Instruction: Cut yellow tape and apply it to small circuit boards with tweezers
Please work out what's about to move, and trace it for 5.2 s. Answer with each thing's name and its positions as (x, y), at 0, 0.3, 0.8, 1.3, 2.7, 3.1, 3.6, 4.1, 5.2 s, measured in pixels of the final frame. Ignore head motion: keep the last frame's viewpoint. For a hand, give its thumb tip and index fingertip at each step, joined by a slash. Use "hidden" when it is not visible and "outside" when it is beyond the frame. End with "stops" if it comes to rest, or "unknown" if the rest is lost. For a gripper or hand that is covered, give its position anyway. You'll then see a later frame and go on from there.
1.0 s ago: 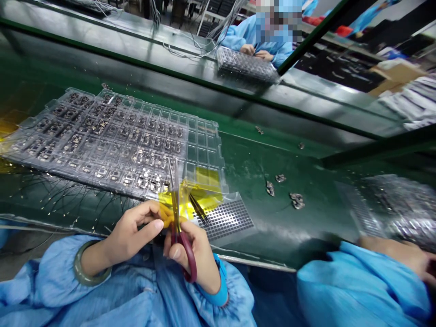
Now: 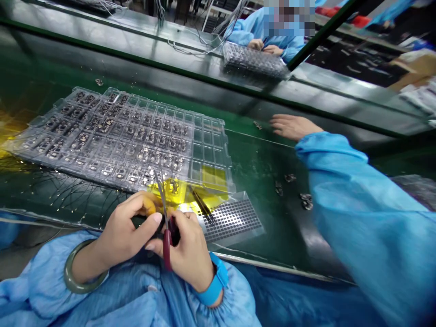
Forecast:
red-handled scissors: (166, 227) (166, 228) (167, 248) (167, 238) (163, 231) stops
yellow tape sheet: (165, 196) (163, 195) (161, 186) (164, 186) (162, 182) (159, 181) (158, 183) (160, 185) (159, 187)
left hand: (160, 212)/(158, 219) (151, 210)/(148, 215) (152, 201)/(144, 210) (158, 201)/(150, 211) (154, 198)/(154, 209) (148, 194)/(150, 207) (147, 194)/(150, 208) stops
right hand: (143, 240)/(164, 229) (142, 237)/(164, 232) (153, 301)/(152, 239) (151, 272)/(150, 231) (146, 262)/(147, 226) (138, 263)/(149, 231) (138, 267)/(147, 234) (138, 265)/(148, 235) (143, 263)/(147, 233)

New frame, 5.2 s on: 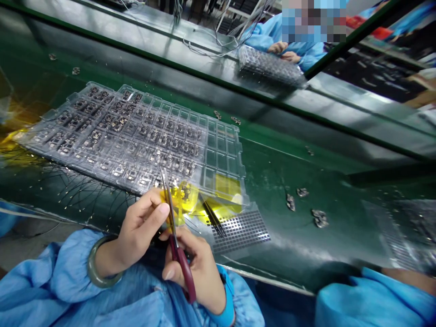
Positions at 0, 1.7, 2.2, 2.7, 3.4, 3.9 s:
red-handled scissors: (174, 243) hidden hidden hidden (266, 218) (266, 195)
yellow tape sheet: (178, 198) (134, 183) (13, 70) (24, 95) stops
left hand: (165, 204)/(164, 220) (105, 151)/(109, 163) outside (60, 137)/(43, 130) (145, 182)/(146, 182) (161, 207)/(166, 201)

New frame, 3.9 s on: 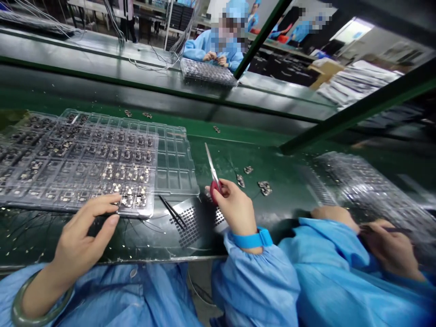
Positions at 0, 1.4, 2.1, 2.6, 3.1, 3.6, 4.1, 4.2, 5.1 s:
black tweezers: (172, 212) (172, 212) (170, 207) (181, 205) (252, 180) (223, 204) (184, 228) (185, 229) (207, 222)
small circuit board with wire: (240, 181) (240, 181) (240, 181) (240, 181) (223, 190) (200, 203) (166, 229) (166, 230) (164, 240)
left hand: (114, 218)/(116, 210) (149, 248)/(156, 245) (147, 269)/(157, 253) (144, 273)/(152, 254) (139, 259)/(149, 246) (159, 225)/(162, 219) (170, 211)/(164, 220) (167, 210)/(164, 220) (154, 222)/(155, 230)

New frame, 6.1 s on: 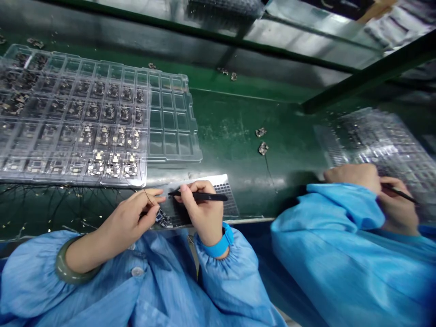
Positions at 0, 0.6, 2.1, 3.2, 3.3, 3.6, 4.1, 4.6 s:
black tweezers: (199, 196) (207, 193) (203, 187) (205, 209) (208, 210) (207, 208) (201, 207) (201, 208)
right hand: (182, 185)/(188, 193) (188, 184)/(195, 189) (182, 180)/(192, 185) (183, 197)/(194, 201) (190, 197)/(201, 201) (189, 196)/(198, 198) (183, 194)/(191, 195) (183, 195)/(191, 196)

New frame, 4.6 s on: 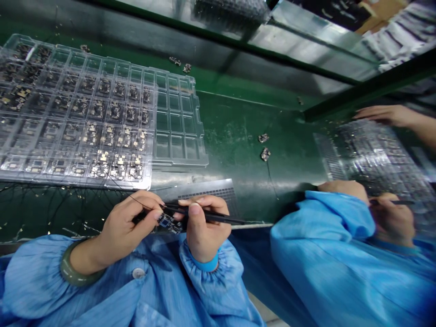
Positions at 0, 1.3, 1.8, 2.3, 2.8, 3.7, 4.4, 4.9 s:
black tweezers: (208, 215) (214, 220) (212, 218) (215, 219) (211, 225) (204, 228) (197, 232) (209, 216)
small circuit board with wire: (170, 223) (163, 223) (163, 227) (165, 224) (161, 227) (161, 222) (154, 220) (157, 219)
left hand: (156, 209)/(160, 215) (150, 208)/(154, 213) (151, 209)/(156, 215) (152, 206)/(158, 213) (154, 207)/(158, 215) (147, 207)/(153, 215) (141, 203)/(148, 210) (148, 202)/(154, 207)
right hand: (190, 201)/(197, 203) (194, 204)/(199, 203) (191, 201)/(196, 200) (190, 202)/(195, 203) (185, 206)/(192, 206) (173, 217)/(170, 227) (163, 219)/(161, 226) (194, 200)/(194, 190)

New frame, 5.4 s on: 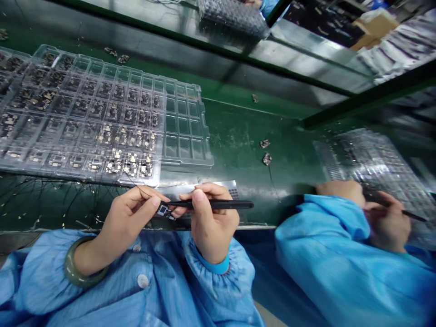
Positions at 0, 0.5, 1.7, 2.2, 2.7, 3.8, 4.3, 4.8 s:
black tweezers: (213, 204) (218, 212) (190, 224) (179, 238) hidden (24, 145) (276, 136) (287, 134)
small circuit board with wire: (166, 212) (169, 212) (162, 221) (148, 235) hidden hidden hidden hidden
small circuit board: (265, 144) (265, 144) (265, 144) (265, 144) (265, 144) (265, 144) (258, 137) (250, 130)
left hand: (158, 197)/(163, 203) (163, 198)/(165, 203) (157, 207)/(160, 214) (143, 222)/(143, 231) (105, 203)/(112, 185) (65, 168)/(39, 143) unknown
right hand: (195, 188)/(193, 188) (198, 194)/(199, 192) (169, 216)/(169, 227) (156, 235)/(152, 234) unknown

